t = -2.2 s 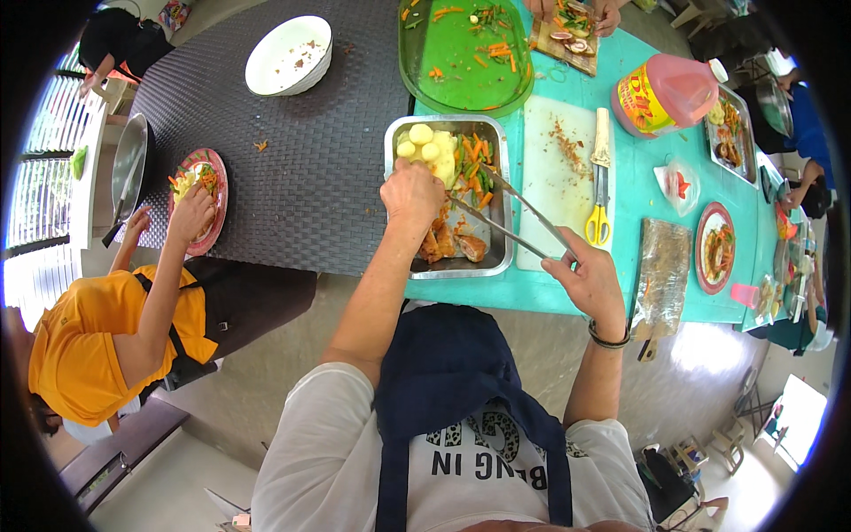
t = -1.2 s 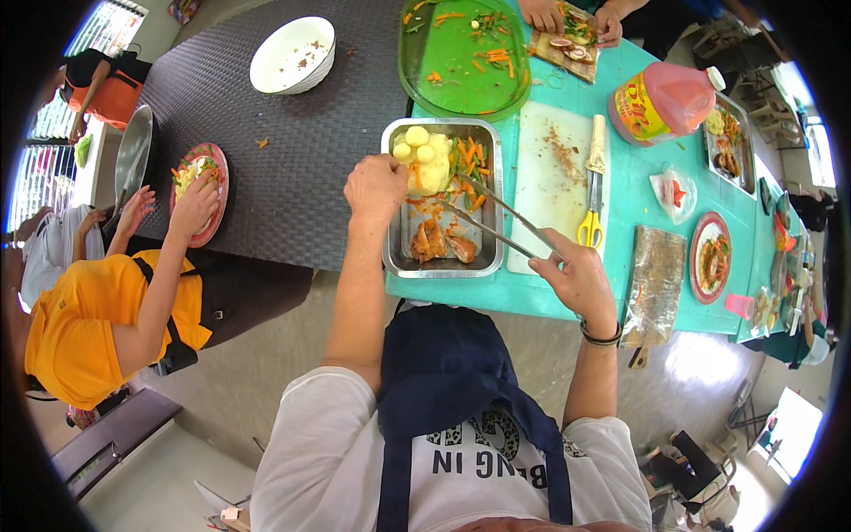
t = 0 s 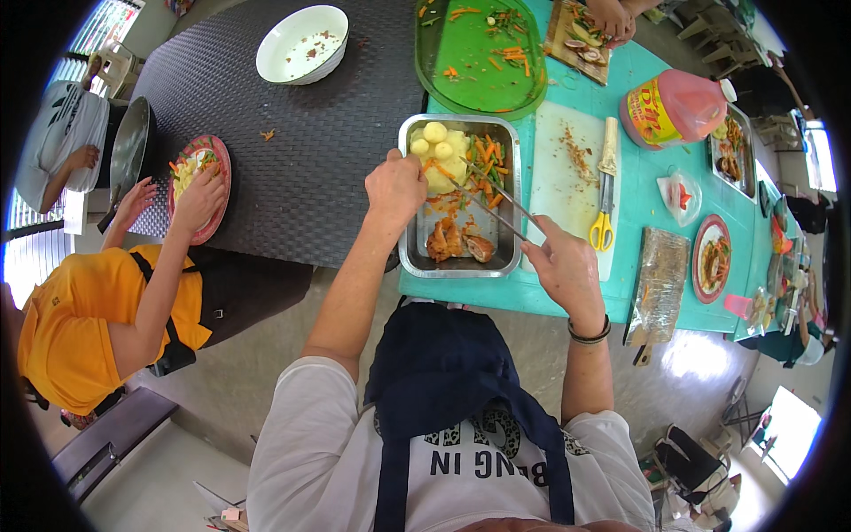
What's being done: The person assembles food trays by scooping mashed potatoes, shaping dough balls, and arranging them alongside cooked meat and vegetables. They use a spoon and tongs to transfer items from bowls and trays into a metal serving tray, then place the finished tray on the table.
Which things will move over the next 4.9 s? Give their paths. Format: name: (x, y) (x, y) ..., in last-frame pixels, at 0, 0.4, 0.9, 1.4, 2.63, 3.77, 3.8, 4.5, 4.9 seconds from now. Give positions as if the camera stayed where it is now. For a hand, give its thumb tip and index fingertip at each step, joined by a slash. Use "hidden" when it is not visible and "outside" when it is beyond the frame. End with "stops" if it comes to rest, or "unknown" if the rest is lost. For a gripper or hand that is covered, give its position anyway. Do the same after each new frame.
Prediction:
metal tongs: (500, 207) (491, 206) (490, 207) (520, 202) (407, 165) (369, 193) (369, 193) (371, 191) (383, 196)
carrot stick: hidden hidden hidden hidden hidden hidden hidden (511, 62) (490, 92)
left hand: (417, 177)/(412, 174) (418, 175)/(412, 175) (423, 170)/(420, 166) (414, 161)/(409, 162) (384, 191)/(388, 156) (345, 228)/(350, 199) (345, 228)/(351, 199) (349, 228)/(353, 198) (362, 236)/(367, 202)
right hand: (527, 248)/(536, 222) (522, 247)/(532, 222) (523, 247)/(533, 222) (544, 244)/(556, 216) (543, 86)/(545, 86) (524, 50)/(523, 46) (524, 50)/(523, 46) (504, 64)/(508, 59) (444, 186)/(446, 178)

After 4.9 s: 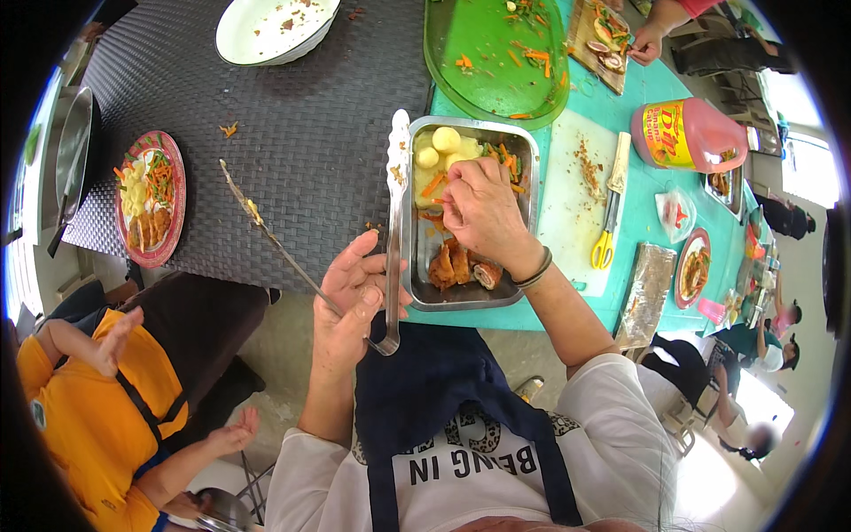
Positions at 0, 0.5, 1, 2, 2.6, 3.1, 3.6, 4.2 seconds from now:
carrot stick: (518, 99) (480, 148) (441, 200) (431, 199) (439, 198) (432, 197) (429, 196) (440, 195)
right hand: (452, 204)/(456, 196) (444, 200)/(448, 194) (473, 198)/(476, 192) (441, 198)/(447, 196) (459, 212)/(459, 205) (446, 209)/(450, 207) (441, 203)/(443, 198) (473, 204)/(477, 201)

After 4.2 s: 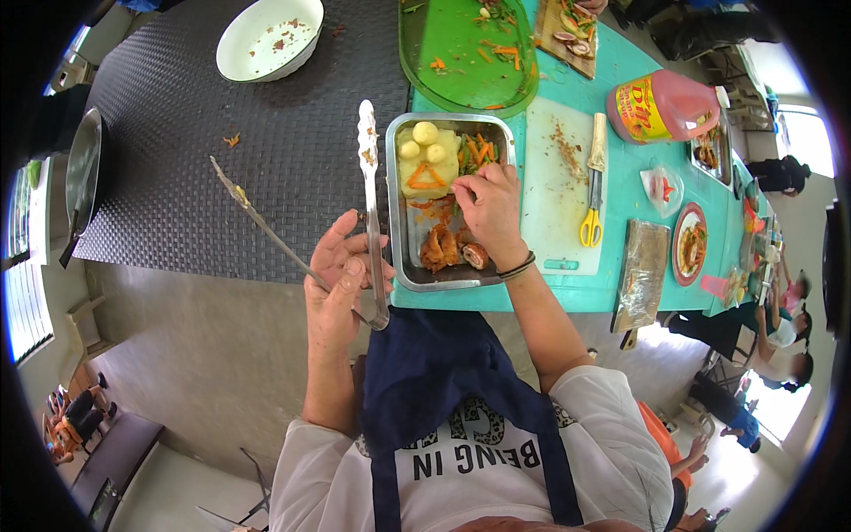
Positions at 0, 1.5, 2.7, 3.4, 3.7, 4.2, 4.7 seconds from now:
metal tongs: (372, 215) (383, 216) (353, 189) (362, 187) (361, 193) (378, 206) (380, 227)
carrot stick: hidden hidden (503, 54) (507, 54) (520, 53) (459, 174) (446, 173)
left hand: (355, 261)/(351, 214) (365, 261)/(360, 214) (334, 232)/(335, 195) (344, 228)/(342, 191) (346, 235)/(342, 196) (363, 252)/(357, 205) (366, 274)/(357, 227)
right hand: (457, 190)/(460, 187) (440, 179)/(444, 179) (519, 57)/(515, 56) (519, 58)/(520, 52) (518, 58)/(525, 56) (460, 181)/(466, 182) (454, 172)/(460, 173)

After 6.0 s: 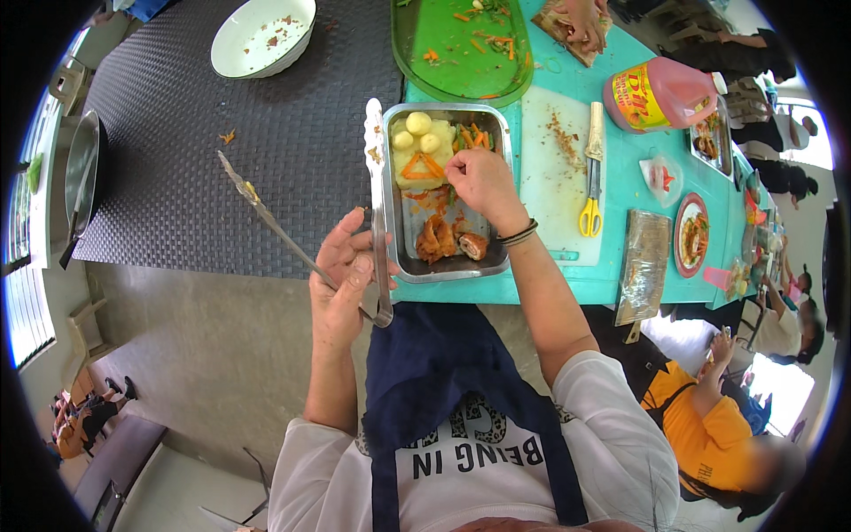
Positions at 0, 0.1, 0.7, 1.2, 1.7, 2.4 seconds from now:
metal tongs: (379, 213) (381, 211) (377, 212) (356, 203) (342, 189) hidden
left hand: (362, 262)/(357, 211) (366, 260)/(359, 210) (361, 259)/(357, 212) (341, 250)/(338, 208) (329, 236)/(326, 198) unknown
right hand: (451, 169)/(454, 173) (449, 171)/(452, 173) (441, 164)/(446, 168) (537, 69)/(535, 71) (514, 58)/(517, 57) (505, 66)/(509, 63)

